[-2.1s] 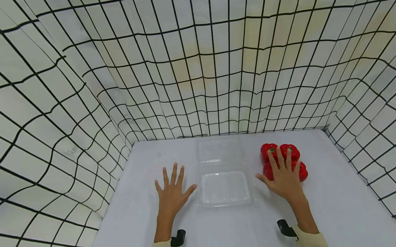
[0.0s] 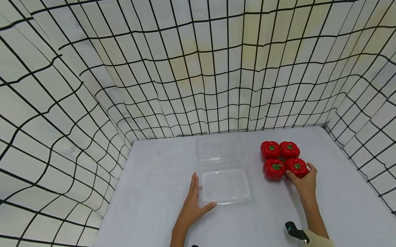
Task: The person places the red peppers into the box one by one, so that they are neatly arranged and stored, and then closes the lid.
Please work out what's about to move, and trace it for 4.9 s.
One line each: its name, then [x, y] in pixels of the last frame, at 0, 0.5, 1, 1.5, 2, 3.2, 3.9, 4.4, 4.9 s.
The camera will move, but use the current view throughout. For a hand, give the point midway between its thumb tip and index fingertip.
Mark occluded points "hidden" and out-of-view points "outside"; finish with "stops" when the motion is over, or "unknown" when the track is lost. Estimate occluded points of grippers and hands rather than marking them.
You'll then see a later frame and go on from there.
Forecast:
red bell pepper: [296, 168] [303, 168] [311, 166] [291, 155] [260, 153] [219, 171] [212, 173] stops
right hand: [291, 167] [299, 166] [304, 161] [286, 153] [255, 152] [211, 170] [204, 173] stops

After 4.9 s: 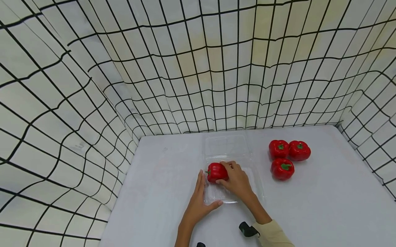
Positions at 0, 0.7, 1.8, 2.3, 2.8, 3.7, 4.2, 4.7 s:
red bell pepper: [283, 169] [283, 169] [283, 169] [283, 169] [283, 168] [283, 169] [283, 164] [276, 162]
right hand: [211, 171] [212, 172] [247, 158] [275, 163] [274, 167] [274, 169] [273, 163] [266, 158]

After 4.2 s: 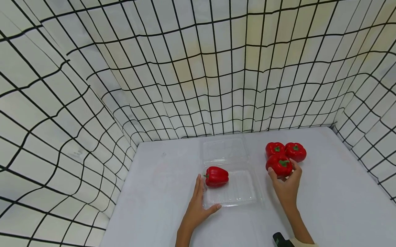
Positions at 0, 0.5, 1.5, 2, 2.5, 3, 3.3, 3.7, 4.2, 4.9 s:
red bell pepper: [279, 165] [272, 163] [249, 165] [242, 171] stops
right hand: [270, 165] [263, 160] [241, 165] [233, 171] stops

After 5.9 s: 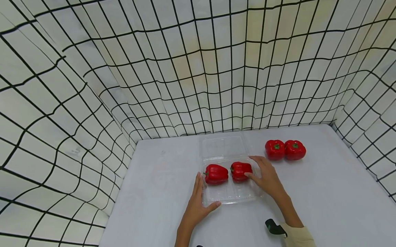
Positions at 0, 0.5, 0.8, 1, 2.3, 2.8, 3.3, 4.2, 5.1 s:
red bell pepper: [295, 150] [295, 150] [295, 150] [295, 150] [298, 150] [301, 149] [302, 148] [287, 149] [255, 157]
right hand: [240, 166] [268, 153] [289, 149] [291, 149] [294, 150] [295, 149] [296, 147] [280, 148] [251, 157]

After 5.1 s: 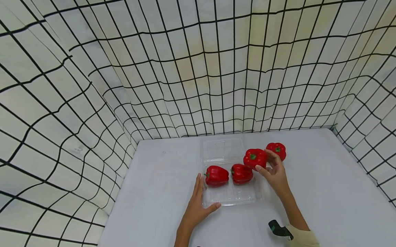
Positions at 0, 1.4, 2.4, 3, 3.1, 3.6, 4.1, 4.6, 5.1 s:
red bell pepper: [256, 159] [221, 189] [218, 192] stops
right hand: [252, 159] [210, 188] [209, 189] [208, 190] [208, 189] [222, 176] [265, 156] [268, 151] [269, 151]

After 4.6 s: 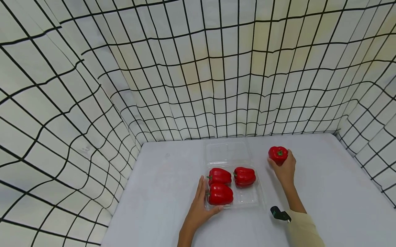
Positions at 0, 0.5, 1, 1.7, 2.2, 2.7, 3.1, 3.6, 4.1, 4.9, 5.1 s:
red bell pepper: [278, 155] [278, 155] [279, 156] [277, 160] [271, 163] [261, 172] [250, 184] [248, 191] stops
right hand: [271, 155] [272, 154] [273, 156] [269, 158] [264, 161] [254, 169] [243, 183] [237, 190] [237, 188] [248, 168] [251, 162]

